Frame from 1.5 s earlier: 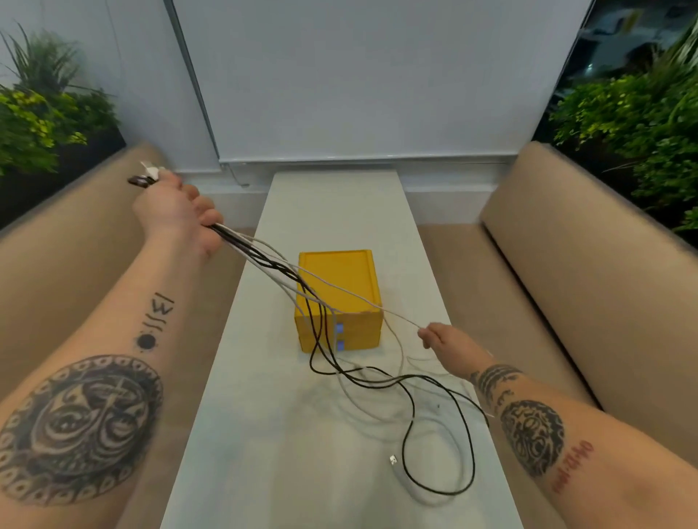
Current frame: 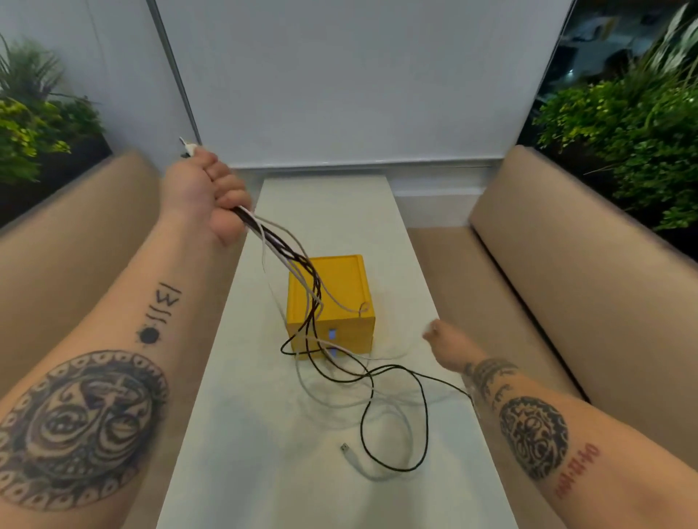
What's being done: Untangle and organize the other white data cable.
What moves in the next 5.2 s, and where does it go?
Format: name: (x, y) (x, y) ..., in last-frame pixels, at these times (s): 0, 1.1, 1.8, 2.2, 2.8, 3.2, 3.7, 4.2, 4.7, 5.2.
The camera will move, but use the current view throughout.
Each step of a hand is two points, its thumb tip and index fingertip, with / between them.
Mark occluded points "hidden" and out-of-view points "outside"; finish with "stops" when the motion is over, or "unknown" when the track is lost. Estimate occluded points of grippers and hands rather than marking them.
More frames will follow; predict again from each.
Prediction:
bundle of black and white data cables: (313, 294) (312, 284) (313, 280) (319, 305) (322, 274) (313, 260) (327, 235) (306, 219) (319, 171) (304, 172)
left hand: (217, 154)/(208, 164) (229, 146)/(219, 144) (173, 167)/(164, 167) (158, 258)/(152, 250) (193, 362)/(202, 359) (247, 296)/(246, 319) (316, 240)/(308, 257) (229, 192)/(232, 212) (218, 169)/(224, 191) (201, 157)/(210, 179)
right hand: (429, 335)/(429, 337) (397, 283)/(373, 269) (336, 309)/(356, 328) (403, 334)/(433, 345) (385, 235)/(406, 259) (315, 245)/(354, 261) (337, 229)/(361, 258) (390, 259)/(404, 278) (424, 168)/(433, 195) (403, 197)/(411, 222)

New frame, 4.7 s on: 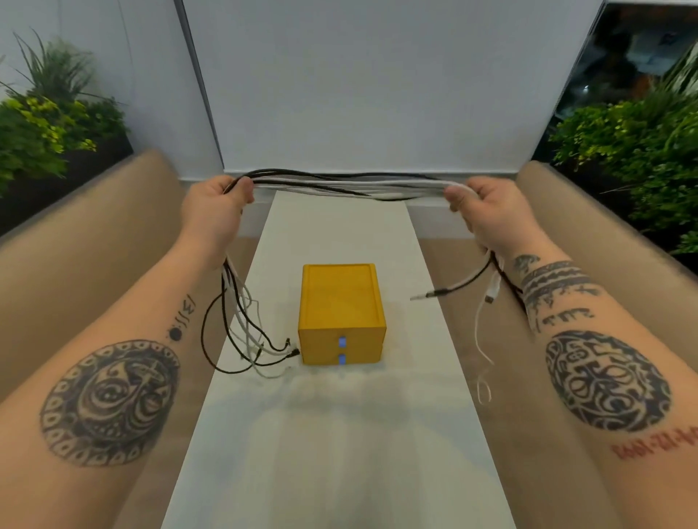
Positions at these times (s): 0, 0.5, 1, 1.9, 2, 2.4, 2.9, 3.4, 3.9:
bundle of black and white data cables: (344, 183) (329, 184) (320, 157) (248, 226) (254, 230) (261, 245) (299, 274) (236, 237) (299, 314)
left hand: (246, 177)/(250, 199) (231, 165)/(238, 186) (239, 188)/(231, 221) (141, 86)/(154, 125) (164, 88)/(172, 129) (211, 125)/(212, 154) (288, 171)/(296, 199) (154, 111)/(171, 132) (314, 225)/(320, 251)
right hand: (447, 185)/(454, 212) (424, 212)/(430, 237) (415, 166)/(418, 202) (421, 384)/(424, 400) (431, 357)/(436, 389) (417, 232)/(406, 224) (362, 210)/(363, 203) (445, 275)/(438, 273) (326, 240)/(335, 234)

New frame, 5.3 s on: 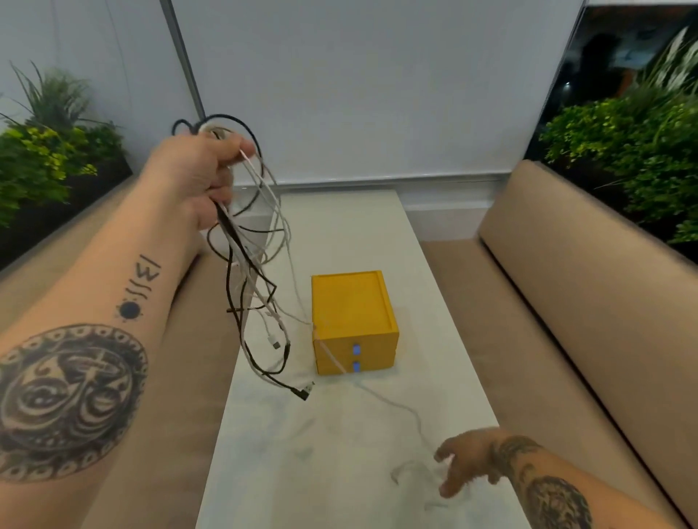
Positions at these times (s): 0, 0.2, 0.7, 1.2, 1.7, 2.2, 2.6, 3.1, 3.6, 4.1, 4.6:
bundle of black and white data cables: (251, 256) (275, 265) (256, 287) (245, 295) (315, 337) (328, 331) (299, 294) (298, 291) (307, 310) (383, 247) (398, 262)
left hand: (237, 143)/(239, 146) (289, 174)/(263, 167) (211, 174)/(208, 207) (198, 199)/(203, 224) (307, 256)/(309, 265) (347, 251)/(352, 269) (268, 206)/(290, 212) (287, 191)/(299, 209) (362, 246)/(340, 268) (324, 265)/(304, 268) (288, 277)/(274, 289)
right hand: (438, 494)/(433, 462) (363, 323)/(357, 320) (430, 230)/(431, 234) (455, 247)/(448, 240) (354, 246)/(347, 234) (347, 274)/(342, 248) (367, 293)/(354, 302) (332, 308)/(335, 331) (329, 271)/(335, 264) (450, 250)/(456, 253) (493, 275)/(492, 271)

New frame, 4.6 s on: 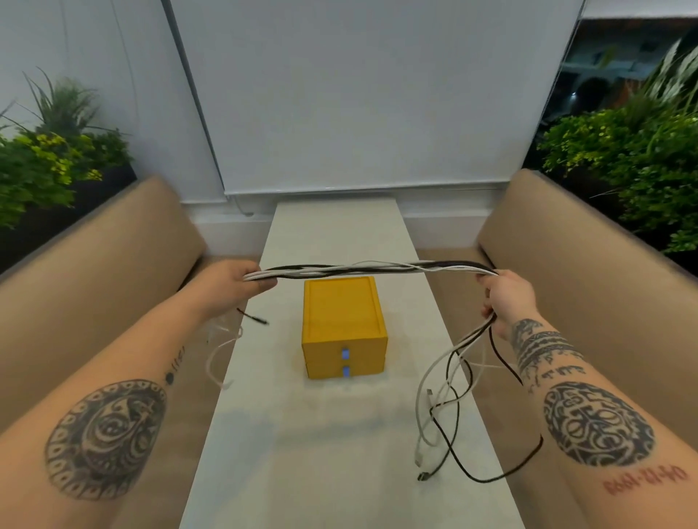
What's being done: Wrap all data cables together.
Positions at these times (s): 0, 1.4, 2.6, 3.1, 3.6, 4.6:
bundle of black and white data cables: (382, 267) (382, 315) (408, 287) (385, 303) (351, 312) (323, 293)
left hand: (273, 280)/(259, 291) (308, 271)/(294, 278) (231, 313)/(225, 331) (271, 300)/(284, 346) (290, 237)/(330, 259) (286, 229)/(299, 245)
right hand: (477, 281)/(477, 278) (308, 261)/(316, 273) (411, 194)/(403, 213) (379, 210)/(378, 232) (333, 236)/(334, 248) (303, 283)/(302, 291)

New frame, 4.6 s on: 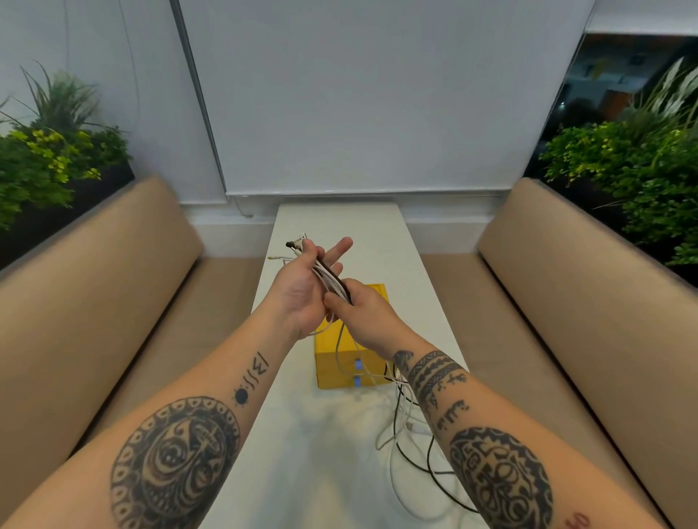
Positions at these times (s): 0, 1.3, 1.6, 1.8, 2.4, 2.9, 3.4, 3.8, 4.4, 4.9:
bundle of black and white data cables: (349, 305) (388, 336) (387, 350) (401, 351) (372, 353) (377, 356) (388, 355) (366, 357) (369, 338) (361, 349)
left hand: (311, 238)/(326, 256) (322, 302)/(300, 280) (319, 282)/(309, 268) (329, 288)/(324, 296) (305, 291)/(298, 326) (316, 281)/(312, 318) (342, 290)/(328, 317) (334, 275)/(326, 308) (336, 267)/(335, 298) (331, 268)/(330, 303)
right hand: (327, 294)/(326, 303) (339, 273)/(353, 296) (345, 270)/(357, 298) (360, 273)/(370, 299) (334, 311)/(337, 298) (346, 300)/(348, 293) (337, 302)/(344, 309) (334, 292)/(346, 291) (320, 311)/(328, 333) (333, 292)/(345, 269)

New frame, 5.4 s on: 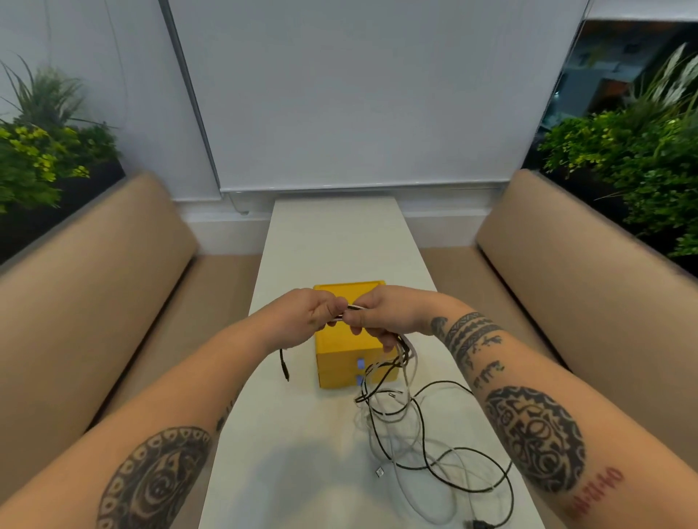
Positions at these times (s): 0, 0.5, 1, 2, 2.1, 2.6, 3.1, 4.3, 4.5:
bundle of black and white data cables: (395, 354) (398, 356) (397, 357) (402, 356) (402, 356) (397, 359) (383, 368) (362, 365) (360, 365)
left hand: (350, 293)/(339, 322) (342, 307)/(347, 332) (350, 311)/(357, 365) (362, 316)/(352, 342) (366, 350)/(357, 365) (375, 337)/(348, 367) (346, 295)/(339, 321) (341, 286)/(365, 302) (350, 293)/(369, 310)
right hand: (341, 312)/(357, 332) (351, 307)/(361, 328) (352, 311)/(358, 328) (367, 299)/(371, 319) (369, 311)/(370, 327) (370, 306)/(369, 322) (364, 298)/(355, 299) (350, 329)/(361, 335) (359, 297)/(367, 303)

